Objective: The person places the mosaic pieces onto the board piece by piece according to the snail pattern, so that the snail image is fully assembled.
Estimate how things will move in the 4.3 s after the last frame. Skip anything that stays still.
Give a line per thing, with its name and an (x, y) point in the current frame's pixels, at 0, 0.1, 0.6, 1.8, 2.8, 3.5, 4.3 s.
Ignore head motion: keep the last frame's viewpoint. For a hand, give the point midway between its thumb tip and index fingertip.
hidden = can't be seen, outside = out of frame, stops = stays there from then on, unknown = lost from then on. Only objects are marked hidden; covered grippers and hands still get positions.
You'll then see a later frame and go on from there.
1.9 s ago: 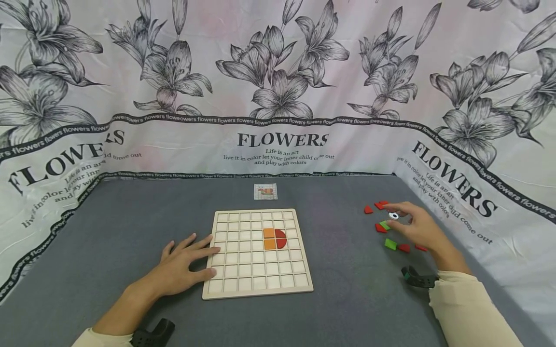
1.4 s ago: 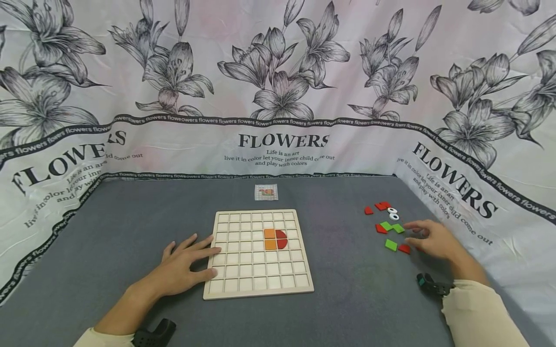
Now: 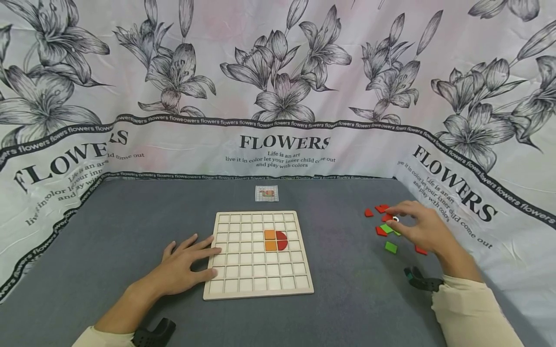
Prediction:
red quarter-circle mosaic piece: (387, 218) (382, 214) (348, 206) (269, 207) (257, 228) (257, 234) (257, 235)
right hand: (388, 218) (384, 216) (352, 208) (273, 209) (261, 228) (261, 231) (261, 233)

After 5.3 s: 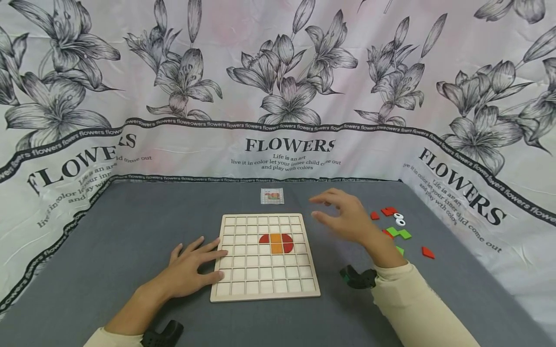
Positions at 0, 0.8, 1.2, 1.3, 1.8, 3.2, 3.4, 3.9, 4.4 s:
red quarter-circle mosaic piece: (427, 253) (427, 253) (427, 253) (427, 253) hidden (414, 248) (414, 247) (408, 236) (386, 220)
right hand: (315, 208) (394, 209) (410, 221) (413, 225) (424, 245) (412, 245) (411, 243) (408, 234) (388, 221)

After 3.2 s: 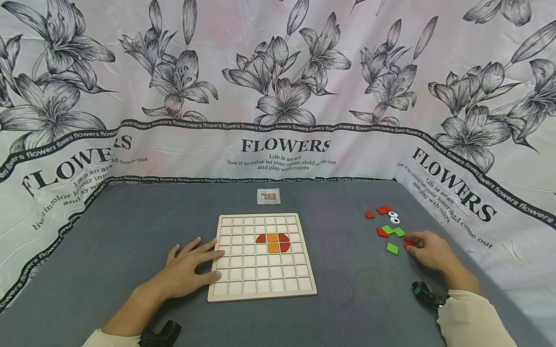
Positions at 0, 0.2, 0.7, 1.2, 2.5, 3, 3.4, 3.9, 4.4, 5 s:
red quarter-circle mosaic piece: (408, 246) (408, 245) (402, 234) (381, 218) (278, 225) (263, 237) (260, 245) stops
right hand: (406, 242) (405, 241) (402, 232) (382, 219) (281, 226) (267, 237) (265, 246) (265, 245) (266, 246) (280, 223)

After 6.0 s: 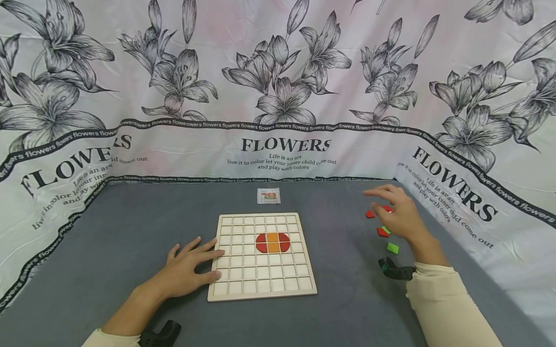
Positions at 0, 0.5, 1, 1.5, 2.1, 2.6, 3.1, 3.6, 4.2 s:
red quarter-circle mosaic piece: (382, 232) (382, 232) (381, 231) (378, 224) (356, 207) (332, 214) (299, 232) (289, 249) (286, 256)
right hand: (371, 199) (385, 213) (382, 230) (378, 223) (356, 209) (333, 214) (299, 233) (289, 249) (286, 256)

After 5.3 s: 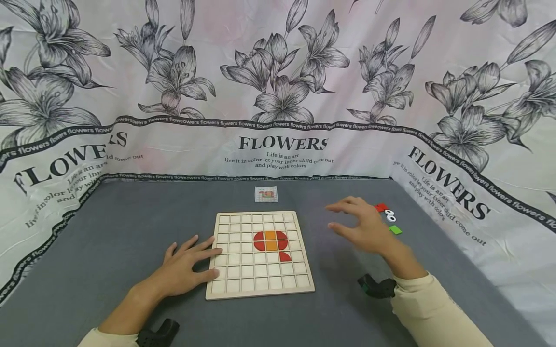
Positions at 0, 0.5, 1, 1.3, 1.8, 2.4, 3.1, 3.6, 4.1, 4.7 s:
green square mosaic piece: (388, 246) (388, 246) (388, 246) (388, 246) (389, 246) (380, 229) (345, 224) (308, 228) (281, 237) (272, 251)
right hand: (332, 218) (370, 216) (385, 228) (386, 239) (391, 246) (382, 230) (348, 226) (312, 232) (284, 240) (278, 253)

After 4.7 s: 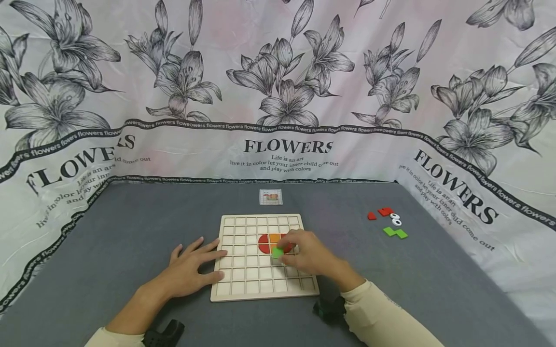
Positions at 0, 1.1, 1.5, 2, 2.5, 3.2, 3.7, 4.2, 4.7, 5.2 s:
green square mosaic piece: (389, 231) (389, 231) (389, 231) (389, 231) (389, 231) (389, 231) (385, 225) (375, 210) (353, 205) (309, 222)
right hand: (282, 255) (293, 236) (328, 218) (372, 203) (389, 213) (390, 228) (385, 223) (376, 211) (353, 208) (310, 223)

